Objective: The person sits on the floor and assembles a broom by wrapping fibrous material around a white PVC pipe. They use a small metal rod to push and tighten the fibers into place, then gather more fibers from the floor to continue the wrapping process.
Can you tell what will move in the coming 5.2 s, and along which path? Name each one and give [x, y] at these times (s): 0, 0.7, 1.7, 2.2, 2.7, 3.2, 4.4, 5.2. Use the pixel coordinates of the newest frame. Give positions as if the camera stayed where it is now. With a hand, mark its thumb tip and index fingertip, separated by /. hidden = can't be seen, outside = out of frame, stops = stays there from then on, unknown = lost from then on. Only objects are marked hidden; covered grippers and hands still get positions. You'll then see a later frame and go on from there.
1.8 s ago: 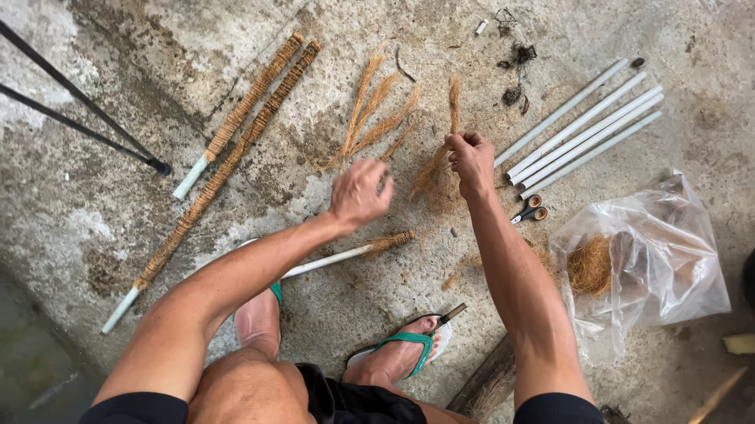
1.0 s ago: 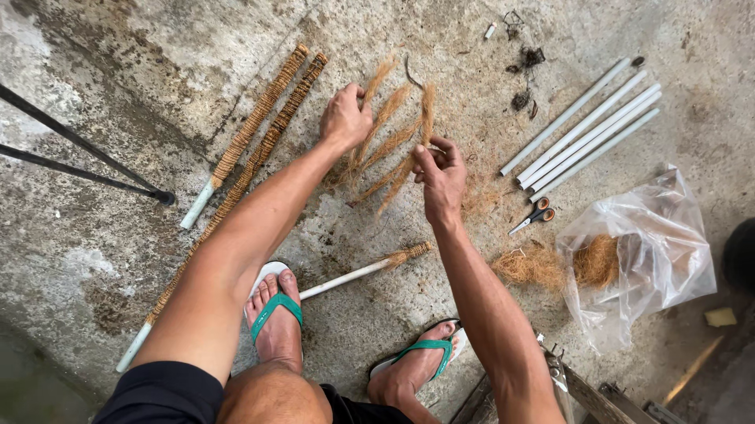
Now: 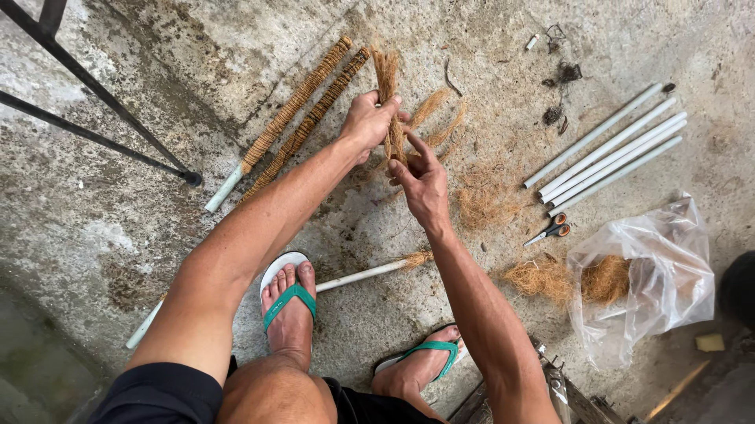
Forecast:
bunch of brown coconut fibers: [389, 115] [371, 115] [382, 139] [417, 137] [363, 125] [362, 126] [376, 137] [394, 152]
thin twisted fiber strand: [439, 137] [439, 137] [439, 137] [442, 144] [444, 150] [468, 136] [462, 131] [462, 131]
wispy brown fiber strand: [427, 108] [427, 108] [427, 108] [427, 108] [427, 108] [427, 108] [408, 109] [434, 131]
left hand: [397, 99]/[399, 105] [387, 103]/[376, 103] [409, 126]/[401, 127] [433, 144]/[433, 139] [387, 121]/[383, 113] [385, 125]/[379, 113] [400, 134]/[395, 124] [412, 160]/[412, 150]
right hand: [389, 164]/[409, 133] [424, 150]/[424, 139] [476, 170]/[477, 161] [419, 184]/[426, 173] [436, 178]/[439, 175] [443, 165]/[447, 163] [399, 162]/[413, 145] [424, 139]/[427, 136]

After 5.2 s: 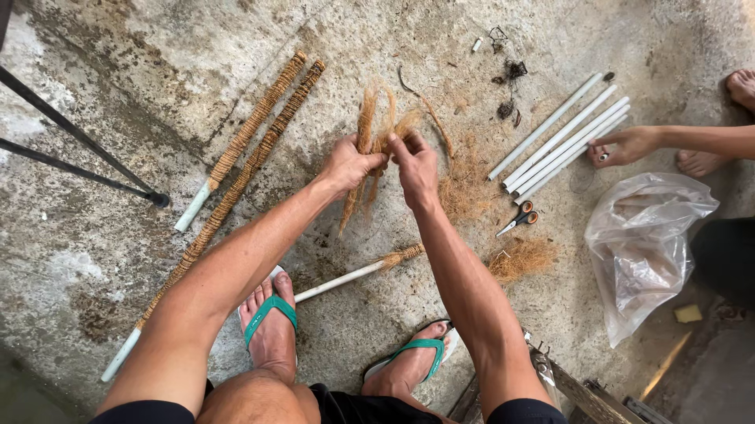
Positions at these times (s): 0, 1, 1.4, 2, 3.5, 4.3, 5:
bunch of brown coconut fibers: [366, 153] [358, 162] [358, 166] [355, 153] [385, 151] [349, 141] [365, 101]
wispy brown fiber strand: [401, 128] [428, 150] [426, 142] [414, 146] hidden [379, 153] [379, 153]
left hand: [385, 159]/[383, 149] [382, 164]/[380, 154] [381, 153]/[378, 146] [362, 150]/[361, 143] [348, 157]/[337, 141] [323, 84]/[336, 85] [357, 92]/[376, 70]
right hand: [393, 137]/[395, 135] [429, 123]/[426, 120] [414, 127]/[414, 125] [407, 134]/[408, 132] [387, 155]/[393, 134] [373, 191]/[367, 185] [416, 146]/[417, 128]

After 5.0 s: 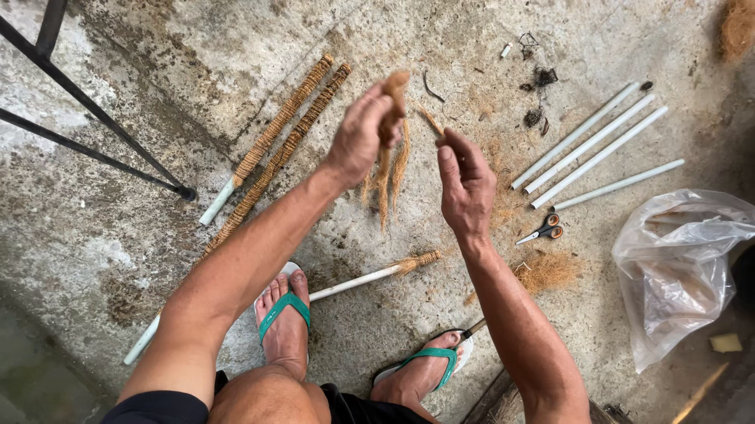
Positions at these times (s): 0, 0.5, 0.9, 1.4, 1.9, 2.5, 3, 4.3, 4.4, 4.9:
bunch of brown coconut fibers: [393, 106] [410, 140] [433, 139] [461, 138] [425, 131] [427, 143] [426, 148] [421, 153] [414, 158] [420, 179]
left hand: [386, 97]/[406, 76] [388, 76]/[422, 31] [440, 148]/[446, 81] [445, 155]/[457, 141] [418, 119]/[422, 108] [418, 146]/[419, 134] [416, 146]/[420, 135] [421, 162]/[426, 154] [417, 159]/[421, 154] [419, 187]/[425, 181]
right hand: [442, 153]/[445, 135] [422, 147]/[415, 123] [490, 154]/[469, 81] [556, 110]/[525, 43] [428, 142]/[429, 126] [443, 138]/[442, 128] [438, 140]/[443, 139] [438, 140]/[435, 132] [443, 138]/[457, 117] [439, 149]/[436, 138]

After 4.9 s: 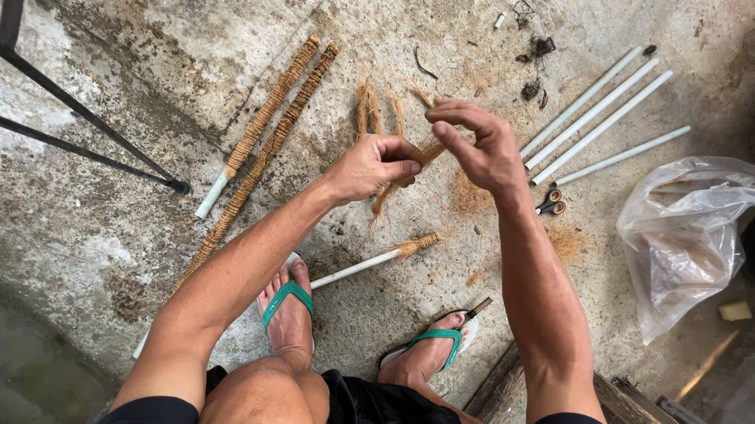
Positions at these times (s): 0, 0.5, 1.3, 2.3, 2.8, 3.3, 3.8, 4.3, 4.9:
bunch of brown coconut fibers: [415, 163] [412, 163] [382, 261] [363, 262] [362, 265] [362, 266] [361, 263] stops
left hand: [415, 171]/[421, 164] [416, 167]/[420, 164] [370, 279]/[369, 266] [380, 269]/[390, 254] [383, 270]/[386, 256] [384, 267]/[385, 253] [386, 265]/[385, 252] [393, 263]/[391, 241] [390, 260]/[390, 243]
right hand: [433, 130]/[430, 118] [441, 130]/[438, 111] [409, 254]/[407, 248] [399, 261]/[403, 251] [409, 267]/[395, 253] [407, 266]/[392, 250] [404, 263]/[395, 244] [404, 263]/[394, 245] [411, 257]/[408, 245]

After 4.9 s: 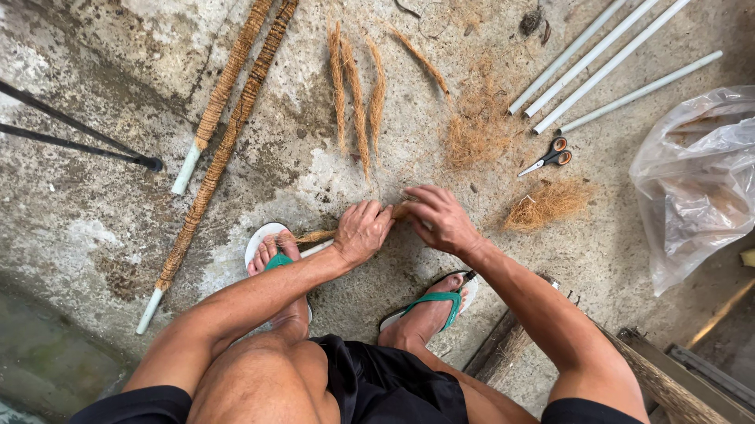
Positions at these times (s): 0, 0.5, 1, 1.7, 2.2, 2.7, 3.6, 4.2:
white PVC pipe partly wrapped in fiber: [359, 231] [361, 225] [360, 226] [354, 168] [374, 135] [365, 132] [393, 174] [428, 212]
small dark metal rod: [470, 274] [470, 274] [501, 299] [530, 338] [713, 331] outside [591, 239] [607, 227]
bunch of brown coconut fibers: [357, 225] [355, 225] [355, 224] [380, 144] [411, 67] [422, 49] [481, 130] [512, 171]
left hand: [390, 223]/[389, 206] [389, 224]/[388, 206] [387, 217]/[381, 216] [395, 150]/[385, 141] [401, 74]/[420, 62] [413, 57]/[424, 52] [487, 158]/[481, 115] [507, 195]/[518, 160]
right hand: [412, 219]/[407, 206] [484, 253]/[500, 257] [466, 267]/[468, 274] [506, 216]/[496, 219] [648, 204]/[616, 205] [742, 213]/[695, 223] [547, 167]/[533, 203] [549, 169]/[533, 189]

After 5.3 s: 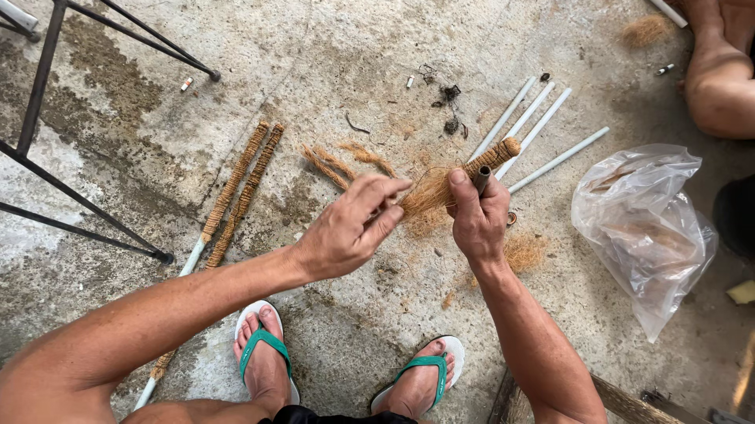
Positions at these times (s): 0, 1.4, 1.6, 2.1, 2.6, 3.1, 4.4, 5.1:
white PVC pipe partly wrapped in fiber: [395, 208] [431, 188] [433, 186] [423, 188] [389, 212] [373, 207] [329, 213] [315, 227]
small dark metal rod: [480, 183] [527, 170] [535, 171] [511, 176] [463, 197] [451, 191] [454, 207] [454, 260]
bunch of brown coconut fibers: [422, 196] [431, 184] [437, 181] [426, 185] [423, 194] [401, 182] [373, 171] [357, 187]
left hand: [398, 215]/[406, 186] [359, 222]/[363, 185] [347, 215]/[358, 187] [325, 216]/[347, 166] [432, 211]/[436, 162] [412, 192]/[422, 160] [379, 175]/[389, 164] [359, 189]/[367, 186]
right hand: [460, 177]/[458, 201] [513, 158]/[501, 182] [521, 156]/[509, 179] [502, 163]/[488, 184] [444, 186]/[437, 199] [432, 186]/[428, 208] [446, 199]/[429, 201] [461, 248]/[451, 244]

